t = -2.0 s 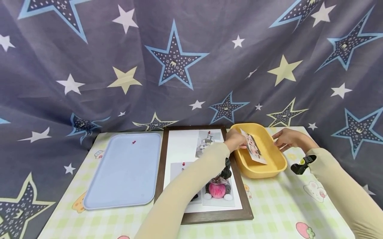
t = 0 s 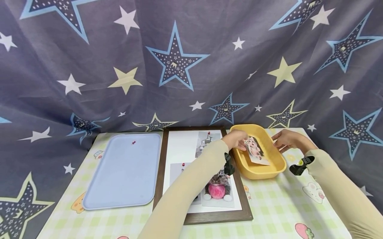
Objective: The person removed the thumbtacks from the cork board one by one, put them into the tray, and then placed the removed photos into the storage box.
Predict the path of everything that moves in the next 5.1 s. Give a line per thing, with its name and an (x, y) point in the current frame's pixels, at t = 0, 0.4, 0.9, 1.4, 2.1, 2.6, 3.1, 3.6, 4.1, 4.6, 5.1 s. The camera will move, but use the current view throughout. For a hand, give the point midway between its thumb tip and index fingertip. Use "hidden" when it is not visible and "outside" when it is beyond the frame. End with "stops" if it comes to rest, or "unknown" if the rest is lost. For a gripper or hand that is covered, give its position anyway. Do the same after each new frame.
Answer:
left hand: (240, 139) (241, 139) (242, 139) (242, 139) (241, 140) (241, 139) (228, 132) (206, 122) (200, 126) (202, 130) (204, 133)

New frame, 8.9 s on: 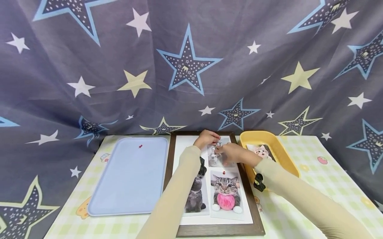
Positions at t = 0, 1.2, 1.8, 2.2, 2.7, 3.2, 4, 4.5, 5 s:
left hand: (214, 139) (214, 137) (213, 136) (212, 134) (213, 133) (213, 128) (207, 126) (199, 124) (181, 125)

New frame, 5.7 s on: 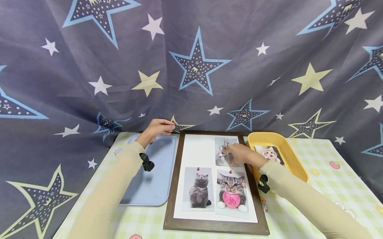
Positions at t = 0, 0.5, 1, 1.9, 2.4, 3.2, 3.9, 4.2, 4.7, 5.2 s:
left hand: (170, 126) (162, 127) (157, 131) (155, 139) (154, 143) (156, 145) (160, 135) (177, 132) (198, 137) (206, 141)

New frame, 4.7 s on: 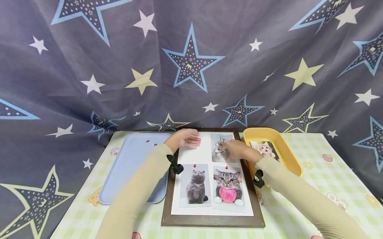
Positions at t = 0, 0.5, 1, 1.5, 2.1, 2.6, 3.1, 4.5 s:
left hand: (194, 135) (202, 138) (205, 138) (206, 139) (207, 140) (208, 142) stops
right hand: (217, 153) (218, 153) (218, 153) (218, 153) (218, 153) (218, 152) (217, 153) (229, 147)

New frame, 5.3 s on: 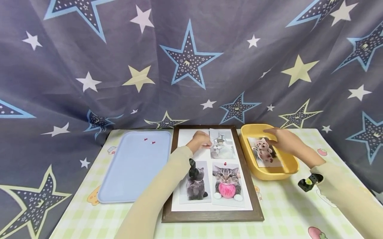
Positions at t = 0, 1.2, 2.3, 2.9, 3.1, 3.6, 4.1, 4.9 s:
gray and white kitten photo: (222, 143) (222, 144) (222, 143) (221, 141) (219, 139) (224, 130) (242, 124) (250, 132)
left hand: (206, 141) (207, 141) (206, 139) (205, 134) (204, 131) (210, 123) (223, 118) (233, 126)
right hand: (260, 136) (278, 143) stops

